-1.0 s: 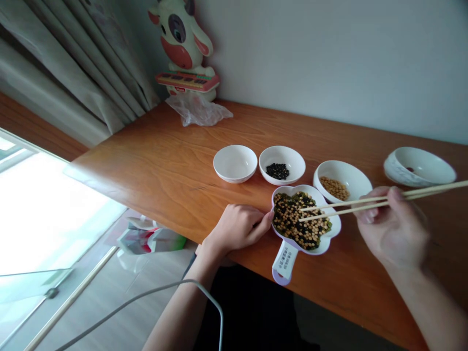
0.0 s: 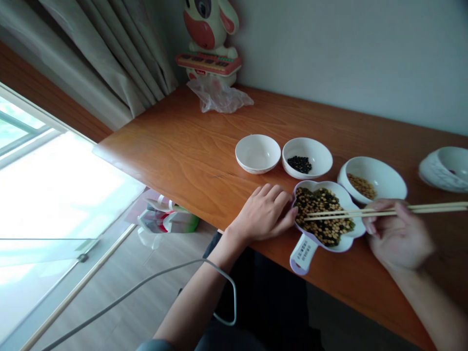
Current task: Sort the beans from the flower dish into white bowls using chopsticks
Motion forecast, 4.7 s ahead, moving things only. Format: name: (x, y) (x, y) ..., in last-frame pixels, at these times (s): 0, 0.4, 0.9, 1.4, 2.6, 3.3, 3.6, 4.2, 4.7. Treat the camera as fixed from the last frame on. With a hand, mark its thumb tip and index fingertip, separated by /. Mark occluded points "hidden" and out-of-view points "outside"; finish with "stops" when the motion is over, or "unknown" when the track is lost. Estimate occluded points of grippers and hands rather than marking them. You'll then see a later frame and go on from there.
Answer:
pair of wooden chopsticks: (388, 212) (422, 198) (409, 170) hidden (434, 213) (424, 208) (423, 207) (427, 206) (423, 206)
left hand: (298, 211)/(289, 206) (290, 207)/(281, 215) (290, 207)/(279, 218) stops
right hand: (396, 207)/(377, 210) (426, 190)/(395, 198) (377, 181)/(370, 190) unknown

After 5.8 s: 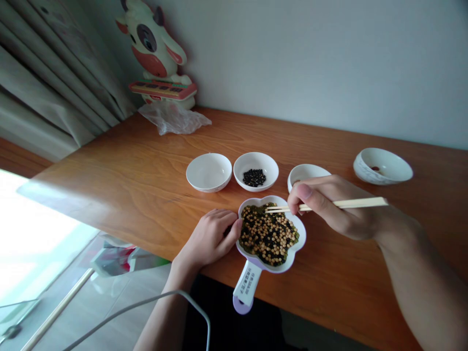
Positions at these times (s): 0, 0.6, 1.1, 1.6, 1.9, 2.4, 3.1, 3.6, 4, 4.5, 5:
pair of wooden chopsticks: (332, 205) (335, 206) (330, 207) (330, 207) (355, 203) (352, 185) (303, 188) (292, 184) (291, 181) (314, 179) (419, 232)
right hand: (296, 192)/(297, 218) (300, 194)/(299, 218) (297, 194)/(296, 219) (296, 193)/(297, 218) (325, 182)/(307, 214) (370, 153)/(310, 186) (306, 171)/(288, 189) (296, 165)/(279, 185) (296, 161)/(278, 183) (334, 155)/(298, 179) outside/(382, 217)

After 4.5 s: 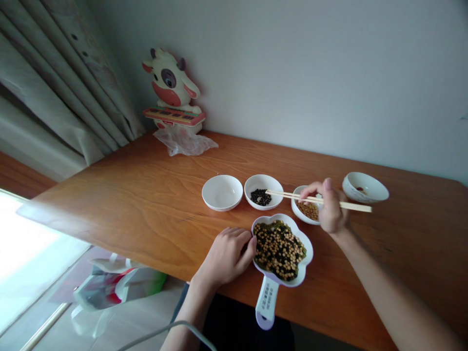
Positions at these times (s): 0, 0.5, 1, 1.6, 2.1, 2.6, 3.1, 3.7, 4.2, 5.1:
pair of wooden chopsticks: (317, 200) (399, 243) (358, 260) (349, 259) (333, 270) (333, 270) (333, 268) (331, 269) (329, 267) (336, 271)
right hand: (331, 182)/(303, 200) (441, 230)/(372, 231) (390, 243)/(346, 266) (366, 238)/(331, 261) (343, 255)/(315, 271) (342, 255)/(315, 273) (346, 252)/(316, 272) (344, 256)/(314, 271) (342, 251)/(314, 271) (360, 257)/(319, 275)

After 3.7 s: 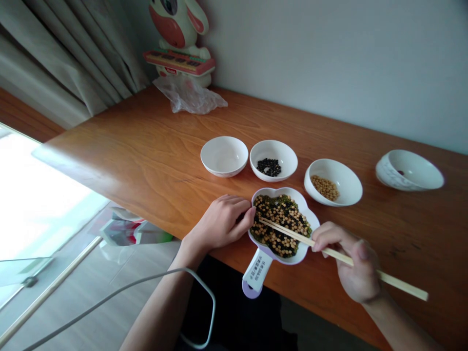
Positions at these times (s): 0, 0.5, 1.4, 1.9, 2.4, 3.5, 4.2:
pair of wooden chopsticks: (340, 256) (339, 253) (348, 260) (347, 260) (356, 246) (367, 196) (365, 202)
right hand: (364, 245)/(317, 254) (362, 240)/(317, 254) (392, 251)/(323, 260) (366, 245)/(322, 260) (389, 224)/(338, 248) (318, 187)/(325, 212) (318, 191)/(334, 219)

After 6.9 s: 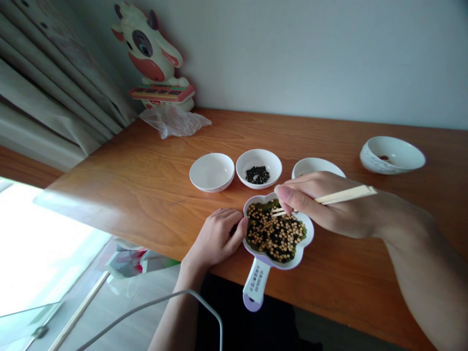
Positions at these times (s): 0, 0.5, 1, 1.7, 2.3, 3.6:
pair of wooden chopsticks: (325, 201) (321, 199) (328, 198) (323, 197) (324, 196) (320, 192)
right hand: (279, 200)/(297, 217) (277, 195)/(293, 215) (281, 194)/(297, 214) (281, 191)/(295, 212) (282, 189)/(298, 212) (279, 183)/(291, 209)

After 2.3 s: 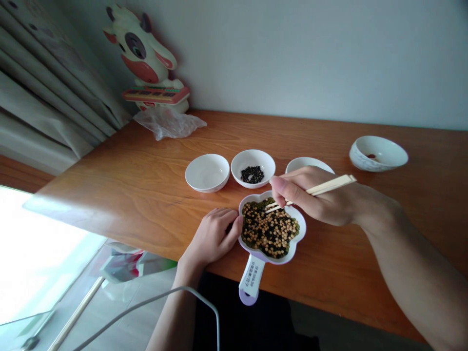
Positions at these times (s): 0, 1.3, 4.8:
pair of wooden chopsticks: (312, 192) (308, 189) (421, 140)
right hand: (273, 187)/(289, 208) (270, 181)/(283, 206) (456, 67)/(368, 150)

